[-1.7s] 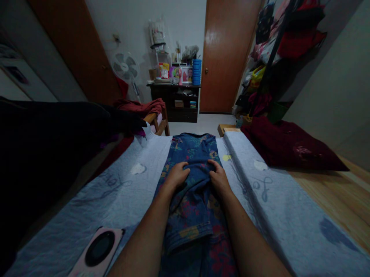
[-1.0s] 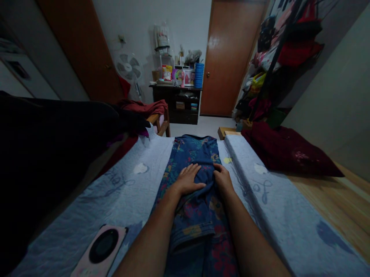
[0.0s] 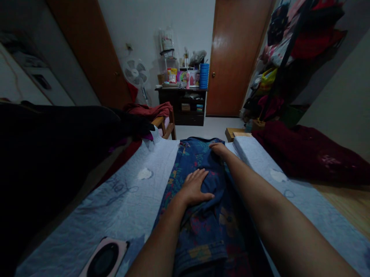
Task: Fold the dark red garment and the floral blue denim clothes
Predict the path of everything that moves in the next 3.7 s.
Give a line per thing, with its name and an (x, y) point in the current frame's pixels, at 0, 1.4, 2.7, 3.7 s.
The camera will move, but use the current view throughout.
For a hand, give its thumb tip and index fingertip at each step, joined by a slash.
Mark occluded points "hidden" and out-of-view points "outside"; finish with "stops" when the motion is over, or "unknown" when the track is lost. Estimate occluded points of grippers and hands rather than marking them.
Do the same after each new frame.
floral blue denim garment: (201, 203) (204, 208) (207, 237) (209, 239)
left hand: (213, 197)/(208, 172) (193, 174)/(192, 171) (192, 216)/(187, 190) outside/(213, 259)
right hand: (210, 142)/(211, 141) (212, 173)/(211, 167) outside/(230, 269) (235, 262)/(228, 243)

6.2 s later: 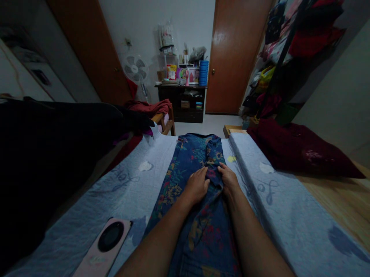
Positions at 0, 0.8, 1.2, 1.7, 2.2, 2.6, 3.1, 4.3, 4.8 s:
left hand: (208, 180)/(209, 168) (198, 168)/(202, 169) (189, 162)/(192, 164) (190, 168)/(189, 166) (200, 167)/(202, 162) (213, 187)/(217, 181) (199, 171)/(204, 171) (192, 170)/(193, 163) (195, 167)/(193, 165)
right hand: (217, 165)/(214, 159) (206, 170)/(203, 159) (195, 177)/(197, 164) (197, 175)/(202, 165) (207, 169)/(205, 162) (213, 170)/(210, 159) (214, 175)/(210, 160) (207, 173)/(203, 162) (197, 177)/(199, 165)

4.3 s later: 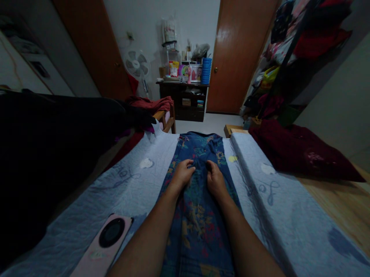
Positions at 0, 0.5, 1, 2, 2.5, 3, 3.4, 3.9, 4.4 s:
left hand: (194, 169)/(195, 161) (196, 165)/(195, 163) (196, 170)/(201, 162) (204, 176)/(199, 164) unknown
right hand: (208, 172)/(205, 161) (198, 175)/(200, 164) (203, 175)/(202, 164) (202, 159)/(203, 151) (207, 142)/(210, 143) (210, 140)/(210, 139) (205, 150)/(203, 147) (200, 147)/(203, 143) (202, 151)/(203, 149)

